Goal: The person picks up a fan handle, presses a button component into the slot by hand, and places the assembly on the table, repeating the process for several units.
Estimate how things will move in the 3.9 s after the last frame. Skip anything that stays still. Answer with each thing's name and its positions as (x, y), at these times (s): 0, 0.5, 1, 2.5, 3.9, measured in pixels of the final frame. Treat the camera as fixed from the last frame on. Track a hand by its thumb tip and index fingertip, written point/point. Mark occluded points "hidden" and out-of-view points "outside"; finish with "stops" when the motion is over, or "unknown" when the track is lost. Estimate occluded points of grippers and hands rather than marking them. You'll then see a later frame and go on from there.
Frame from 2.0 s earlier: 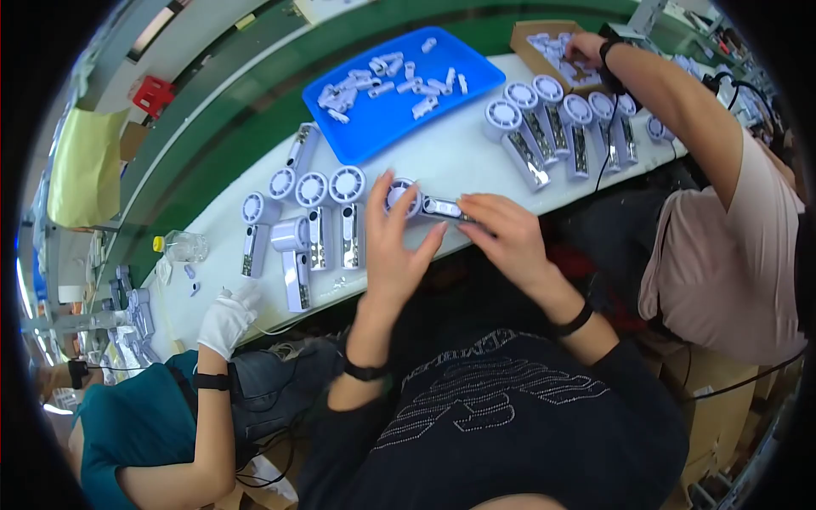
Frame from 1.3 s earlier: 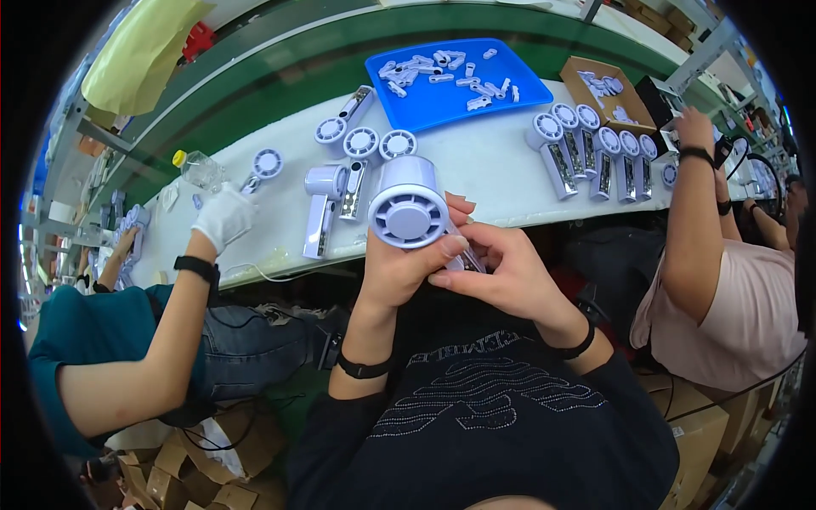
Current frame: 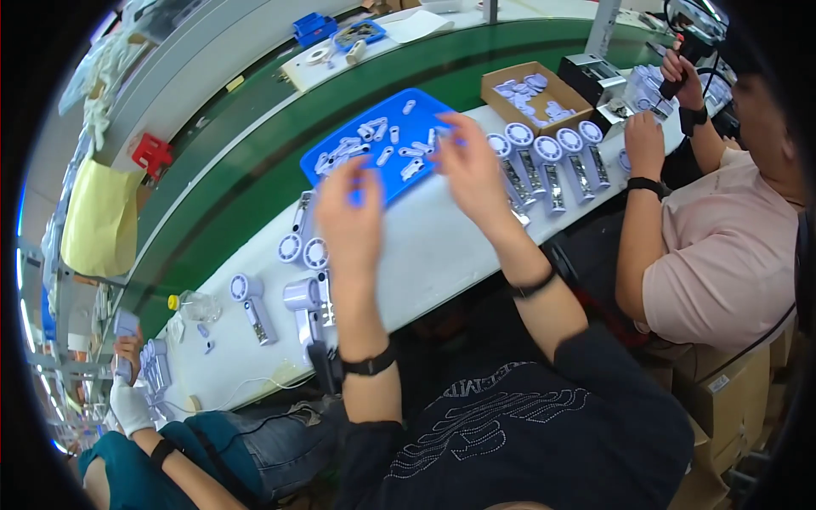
lavender handheld fan: (507, 167) (443, 236) (421, 258) (434, 254) (431, 254)
lavender button component: (437, 138) (504, 238) (438, 246) stops
left hand: (373, 186)/(356, 162) (436, 252)/(424, 210) (431, 259)/(430, 239) (438, 265)/(437, 246) (436, 272)/(438, 250)
right hand: (435, 144)/(430, 128) (499, 250)/(494, 227) (445, 255)/(441, 239) (457, 255)/(449, 245) (459, 267)/(450, 243)

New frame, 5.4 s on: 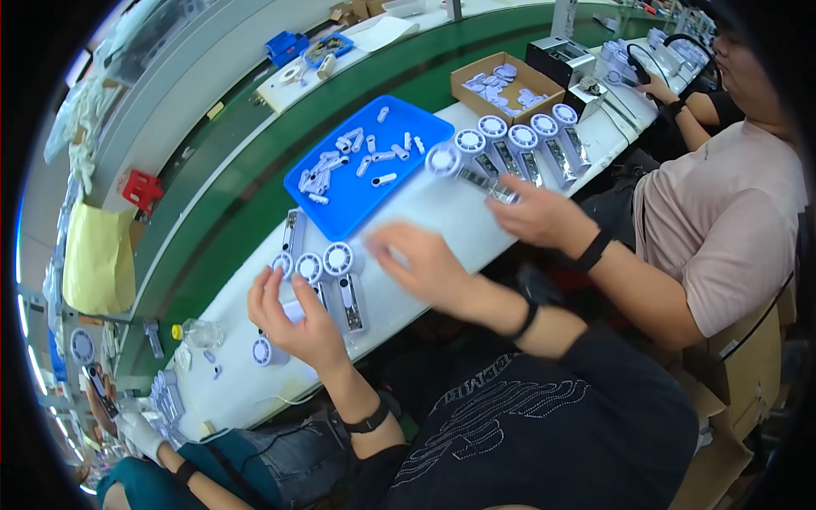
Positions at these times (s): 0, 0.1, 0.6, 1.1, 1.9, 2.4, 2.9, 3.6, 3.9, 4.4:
lavender handheld fan: (464, 172) (464, 172) (470, 177) (418, 258) (425, 261) (414, 269) (361, 261) (256, 249) (259, 240) (269, 242)
lavender button component: (371, 244) (407, 313) (477, 272) (434, 250) (434, 257) (431, 258) (368, 245) (258, 241) (257, 237) (272, 234)
lavender button component: hidden hidden hidden (391, 173) (391, 173) (391, 173) (391, 173) (444, 204) (539, 232) (531, 240)
left hand: (301, 273)/(283, 262) (336, 260)/(323, 244) (454, 182)/(449, 141) (413, 279)/(386, 248) (425, 273)/(421, 263) (430, 283)/(427, 258) (362, 265)/(340, 251) (262, 260)/(242, 258) (258, 254)/(241, 250) (452, 160)/(459, 124)
right hand: (382, 250)/(375, 242) (420, 316)/(411, 305) (483, 283)/(481, 266) (452, 252)/(446, 240) (449, 267)/(440, 253) (450, 273)/(437, 250) (445, 194)/(441, 177) (438, 208)/(434, 192) (537, 241)/(536, 224) (538, 253)/(534, 234)

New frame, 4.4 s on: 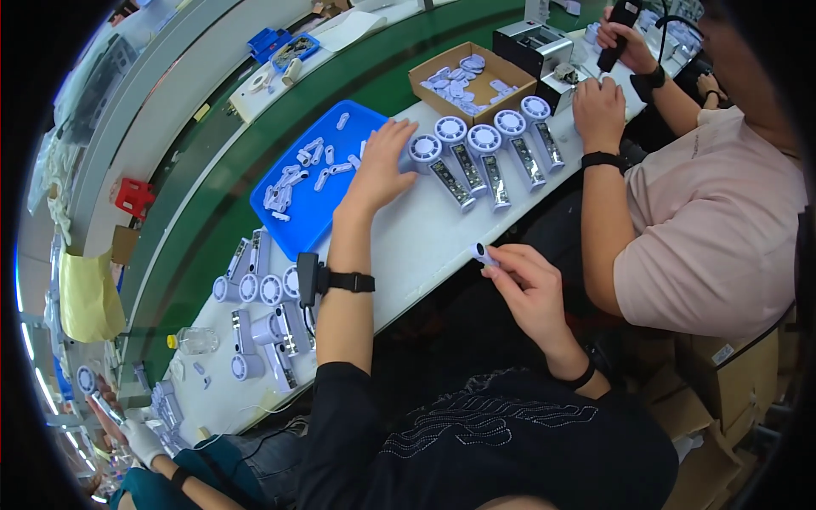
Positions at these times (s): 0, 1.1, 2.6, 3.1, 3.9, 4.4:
lavender handheld fan: (439, 168) (370, 287) (250, 320) (244, 363) stops
lavender handheld fan: (459, 150) (459, 150) (459, 150) (459, 150) (395, 219) (355, 302)
lavender button component: (485, 255) (377, 279) (249, 312) (237, 350) stops
lavender button component: hidden hidden (350, 171) (333, 151) (468, 228) (362, 292)
left hand: (407, 169)/(411, 131) (369, 289)/(366, 276) (265, 329)/(241, 328) (268, 276)/(244, 265) (386, 229)/(367, 194) (367, 300)/(344, 280)
right hand: (493, 269)/(487, 250) (394, 282)/(384, 276) (379, 168)/(380, 152) (368, 143)/(363, 127) (478, 237)/(476, 221) (390, 290)/(382, 281)

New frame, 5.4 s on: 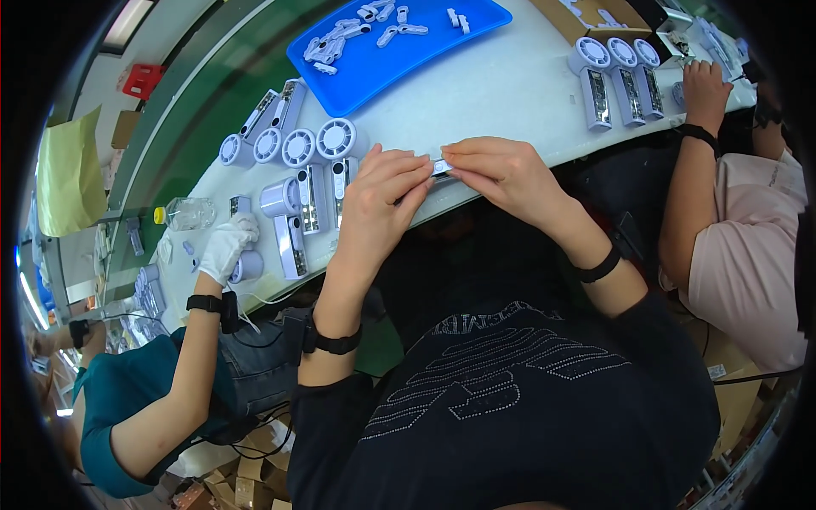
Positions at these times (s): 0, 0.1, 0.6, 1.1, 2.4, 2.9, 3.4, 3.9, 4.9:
lavender handheld fan: (427, 173) (428, 177) (417, 179) (424, 196) (241, 230) stops
lavender handheld fan: (593, 78) (593, 78) (593, 78) (593, 78) (593, 78) (577, 76) (420, 162) (429, 157) (441, 162)
lavender button component: (440, 167) (442, 171) (438, 168) (433, 184) (237, 214) stops
lavender button component: hidden hidden hidden hidden outside (592, 186) (490, 147) (478, 124) (457, 152)
left hand: (429, 183)/(427, 167) (431, 187)/(429, 172) (427, 195)/(430, 164) (420, 180)/(424, 151) (347, 95)/(319, 75) (585, 74)/(549, 35) (402, 145)/(362, 145) (431, 177)/(428, 141) (450, 169)/(450, 154)
right hand: (460, 174)/(450, 159) (459, 181)/(450, 163) (459, 187)/(446, 156) (454, 173)/(433, 144) (459, 13)/outside (595, 202)/(599, 154) (490, 157)/(484, 112) (482, 137)/(475, 112) (476, 158)/(463, 147)

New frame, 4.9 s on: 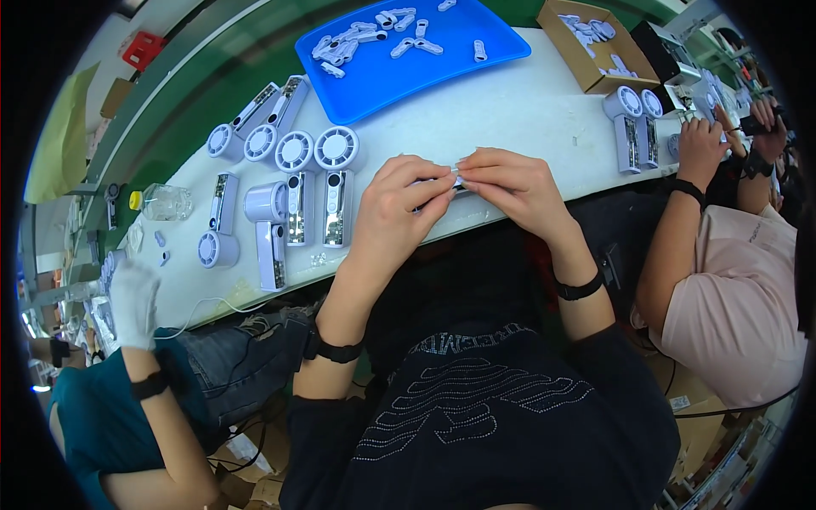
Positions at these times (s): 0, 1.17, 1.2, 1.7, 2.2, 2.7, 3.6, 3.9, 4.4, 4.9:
lavender handheld fan: (442, 189) (433, 189) (433, 183) (445, 175) (341, 222) (353, 280) (345, 292) (358, 303) (389, 325) (392, 298)
lavender button component: (456, 178) (454, 181) (454, 176) (456, 166) (390, 251) (390, 302) (382, 306) (393, 328) hidden hidden
left hand: (447, 195)/(449, 180) (446, 212)/(442, 193) (446, 208)/(442, 189) (447, 184)/(431, 136) (392, 216)/(379, 187) (393, 279)/(386, 252) (386, 321)/(379, 267) (390, 328)/(383, 273) (430, 365)/(415, 303) (423, 344)/(421, 277)
right hand: (474, 187)/(463, 174) (466, 218)/(457, 187) (466, 212)/(458, 181) (473, 187)/(471, 153) (391, 267)/(396, 229) (396, 299)/(385, 279) (392, 333)/(387, 311) (393, 352)/(390, 323) (411, 389)/(405, 347) (411, 362)/(421, 338)

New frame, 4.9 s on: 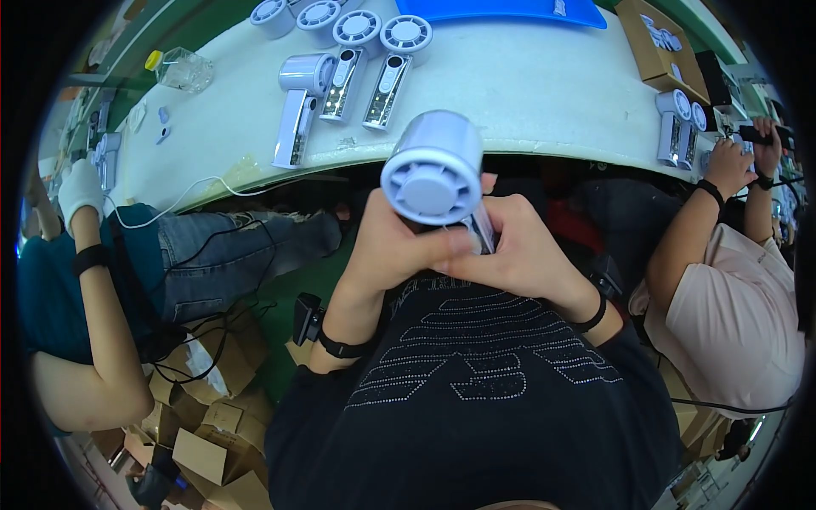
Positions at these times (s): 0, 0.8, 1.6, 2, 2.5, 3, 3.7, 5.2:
lavender handheld fan: (441, 185) (278, 104) (250, 88) stops
lavender handheld fan: (672, 122) (672, 122) (672, 122) (672, 124) (628, 97) (470, 101) (477, 110) (474, 110)
lavender button component: hidden (279, 131) (249, 118) (237, 114) stops
lavender button component: hidden outside (607, 132) (626, 237) (638, 211) (492, 95) (494, 105) (492, 109)
left hand: (465, 245)/(469, 178) (288, 110)/(260, 92) (271, 59)/(240, 56) (656, 112)/(682, 109) (610, 92)/(626, 63) (470, 118)/(458, 70) (483, 114)/(487, 96) (470, 126)/(478, 102)
right hand: (434, 271)/(448, 249) outside (598, 133)/(604, 108) (616, 235)/(625, 214) (632, 215)/(644, 198) (511, 105)/(512, 89) (511, 119)/(501, 104) (501, 130)/(504, 104)

